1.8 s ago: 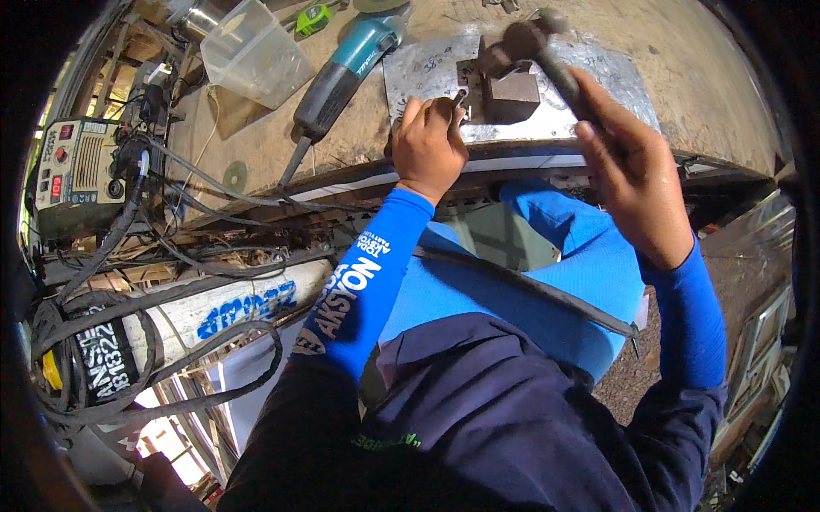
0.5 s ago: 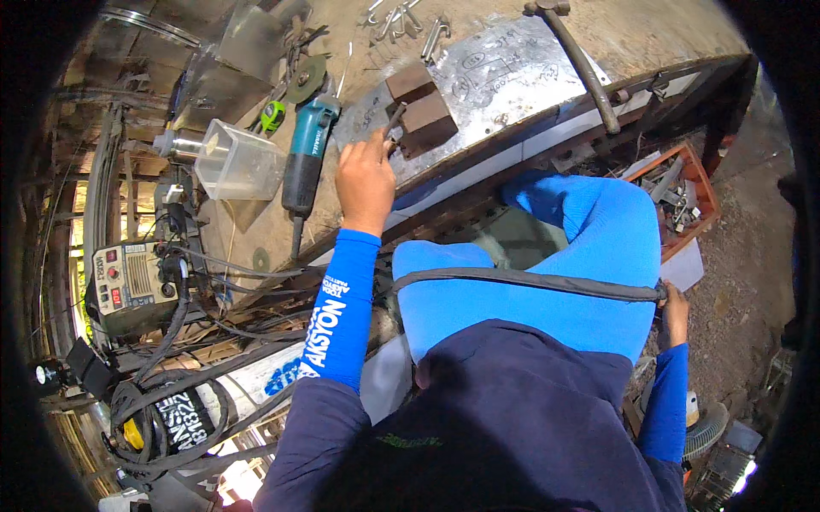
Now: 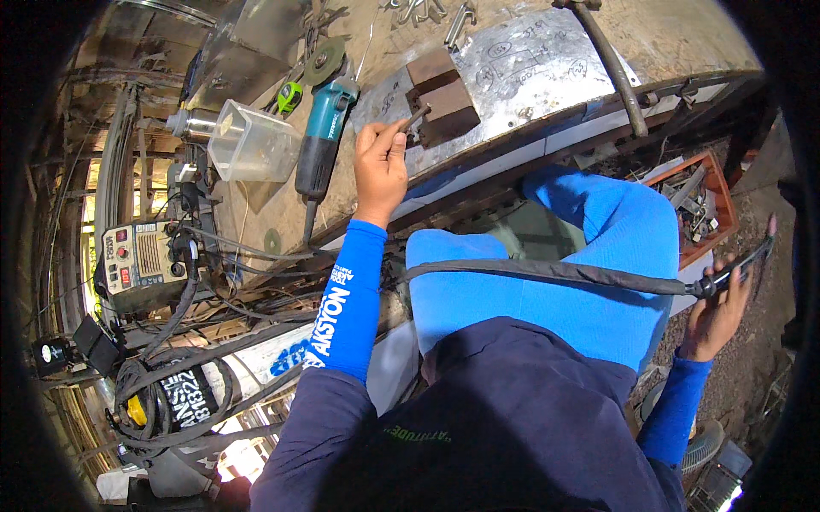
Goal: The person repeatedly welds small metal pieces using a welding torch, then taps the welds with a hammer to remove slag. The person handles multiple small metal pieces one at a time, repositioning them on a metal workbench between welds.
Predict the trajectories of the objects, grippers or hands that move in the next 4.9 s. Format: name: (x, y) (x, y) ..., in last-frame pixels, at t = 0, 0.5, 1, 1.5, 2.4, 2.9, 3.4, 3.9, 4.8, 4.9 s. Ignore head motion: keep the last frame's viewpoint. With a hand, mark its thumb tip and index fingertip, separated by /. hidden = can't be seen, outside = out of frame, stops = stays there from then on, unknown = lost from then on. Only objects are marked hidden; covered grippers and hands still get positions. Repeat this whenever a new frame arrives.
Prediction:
black welding torch with pink nozzle: (733, 270) (532, 82) (491, 102) (489, 103) (490, 105) (498, 109) stops
left hand: (402, 135)/(403, 121) (397, 144)/(397, 134) stops
right hand: (735, 269)/(738, 255) (572, 128)/(567, 63) (532, 138)/(522, 85) (531, 138)/(518, 86) (528, 144)/(517, 92) (528, 148)/(529, 99) (526, 144)/(525, 93) stops

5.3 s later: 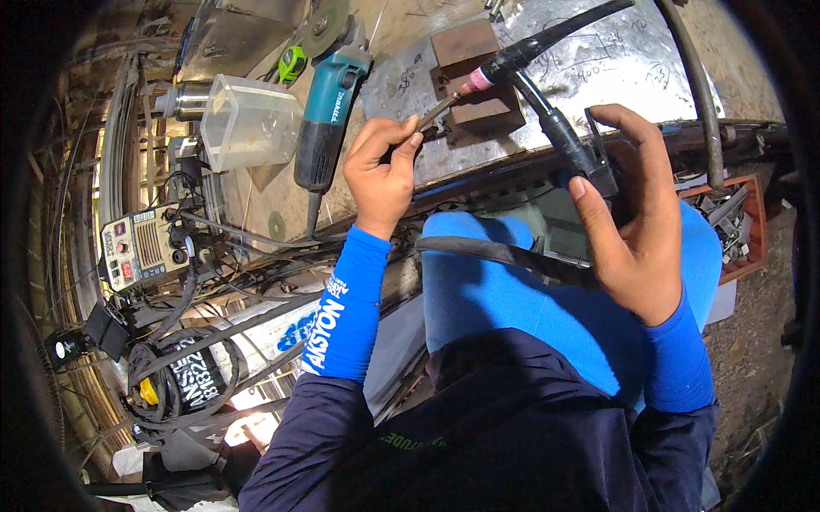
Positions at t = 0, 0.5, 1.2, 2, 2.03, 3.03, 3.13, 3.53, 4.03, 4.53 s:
black welding torch with pink nozzle: (552, 120) (545, 119) (553, 119) (551, 118) (551, 118) (585, 108) (607, 108) (551, 114) (550, 114) (570, 108)
right hand: (588, 181)/(599, 111) (583, 178)/(589, 110) (588, 176)/(601, 106) (594, 179)/(591, 103) (595, 179)/(591, 102) (610, 171)/(629, 98) (619, 177)/(639, 105) (593, 175)/(592, 98) (594, 172)/(584, 98) (599, 168)/(609, 90)

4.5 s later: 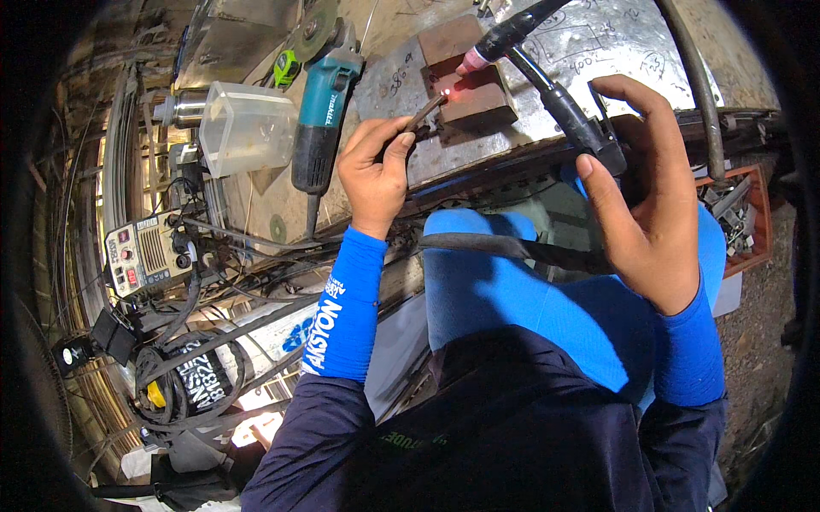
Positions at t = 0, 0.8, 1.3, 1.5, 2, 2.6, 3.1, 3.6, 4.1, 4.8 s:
ball-peen hammer: (694, 67) (694, 67) (694, 67) (697, 55) (758, 143) (664, 174) (494, 114) (502, 100) (502, 107) (528, 96)
black welding torch with pink nozzle: (560, 102) (794, 315) hidden hidden hidden hidden hidden hidden hidden hidden
small metal rod piece: (425, 111) (429, 109) (431, 106) (426, 121) (430, 114) (432, 108) (434, 111) (442, 107) stops
left hand: (410, 133)/(406, 120) (416, 131)/(412, 118) (425, 124)/(421, 113) (416, 129)/(413, 122) (414, 123)/(415, 117) (415, 120)/(412, 124) (417, 123)/(415, 126) (415, 119)/(414, 126) (414, 115)/(408, 133) (417, 118)/(408, 138)

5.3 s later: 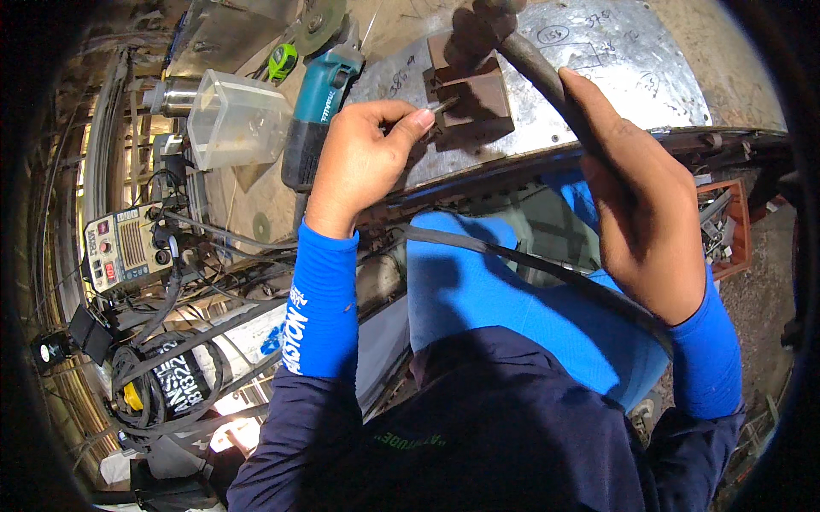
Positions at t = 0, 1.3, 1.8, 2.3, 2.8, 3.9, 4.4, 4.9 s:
ball-peen hammer: (564, 100) (540, 105) (561, 96) (531, 105) (528, 107) (530, 94) (650, 123) (680, 202)
left hand: (428, 117)/(418, 124) (423, 117)/(414, 139) (428, 113)/(416, 135) (426, 111)/(415, 142) (430, 108)/(417, 141) (419, 113)/(412, 147) (431, 119)/(426, 135) (436, 120)/(429, 115)
right hand: (608, 173)/(567, 89) (592, 176)/(546, 88) (606, 168)/(570, 83) (588, 175)/(540, 89) (587, 173)/(543, 94) (586, 165)/(543, 84) (645, 166)/(652, 99) (667, 229)/(680, 184)

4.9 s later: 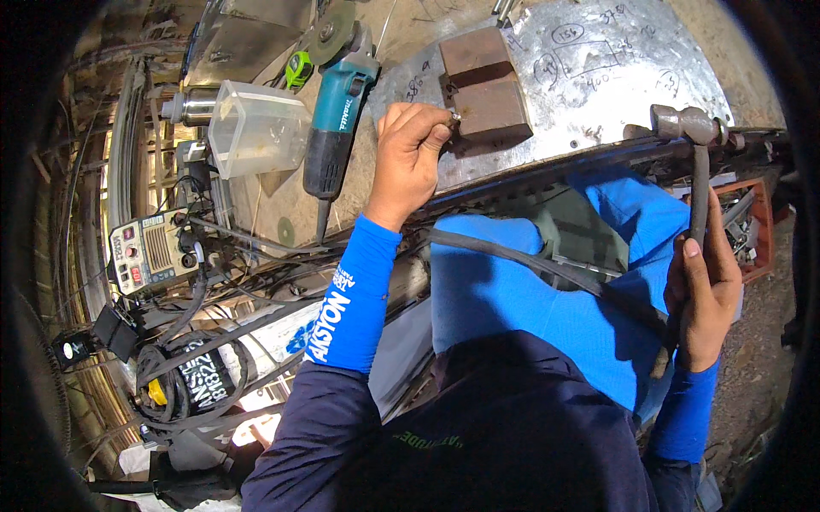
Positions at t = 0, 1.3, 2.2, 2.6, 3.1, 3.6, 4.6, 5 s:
ball-peen hammer: (700, 211) (597, 147) (611, 160) (648, 210) (603, 378) (663, 296) (671, 77) (671, 77)
small metal rod piece: (454, 119) (447, 109) (463, 109) (442, 164) (423, 240) (417, 305) (441, 109) (454, 109)
left hand: (452, 126)/(446, 121) (451, 123)/(458, 119) (459, 118)/(460, 117) (431, 169)/(442, 168) (411, 248)/(428, 241) (409, 318)/(427, 295) (437, 125)/(433, 115) (456, 123)/(456, 104)
right hand: (688, 237)/(701, 189) (607, 211)/(611, 133) (627, 226)/(630, 149) (619, 264)/(642, 185) (614, 373)/(615, 343) (657, 298)/(676, 222) (719, 330)/(718, 342) (706, 323)/(697, 314)

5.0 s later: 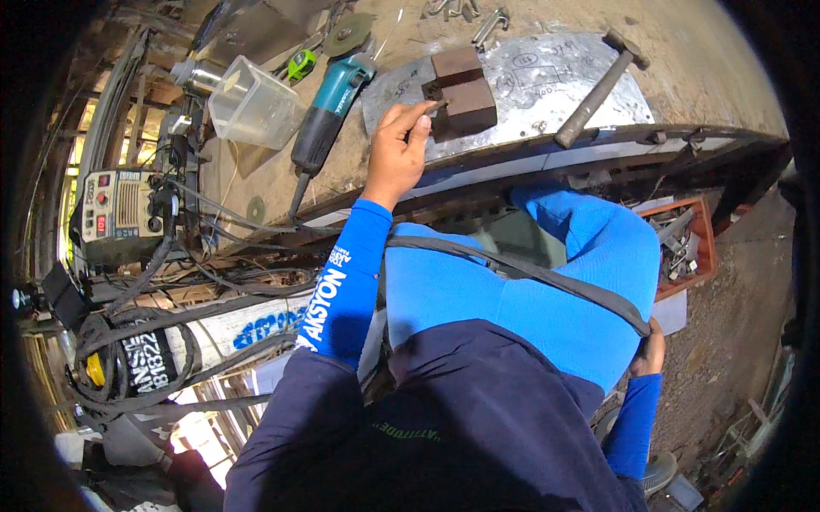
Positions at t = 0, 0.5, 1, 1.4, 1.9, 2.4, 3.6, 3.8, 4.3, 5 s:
black welding torch with pink nozzle: hidden hidden (636, 86) (563, 88) (555, 106) (541, 96) (516, 96) (515, 97) (512, 101) (500, 57)
left hand: (431, 119)/(432, 106) (432, 121)/(431, 106) (422, 133)/(424, 119) (420, 126)/(419, 111) stops
right hand: (652, 313)/(641, 307) (759, 246)/(746, 224) (650, 149)/(648, 126) (594, 152)/(595, 114) (588, 152)/(596, 98) (583, 142)/(572, 82) (554, 131)/(542, 77) (555, 134)/(537, 82) (553, 136)/(539, 81) (561, 78)/(516, 32)

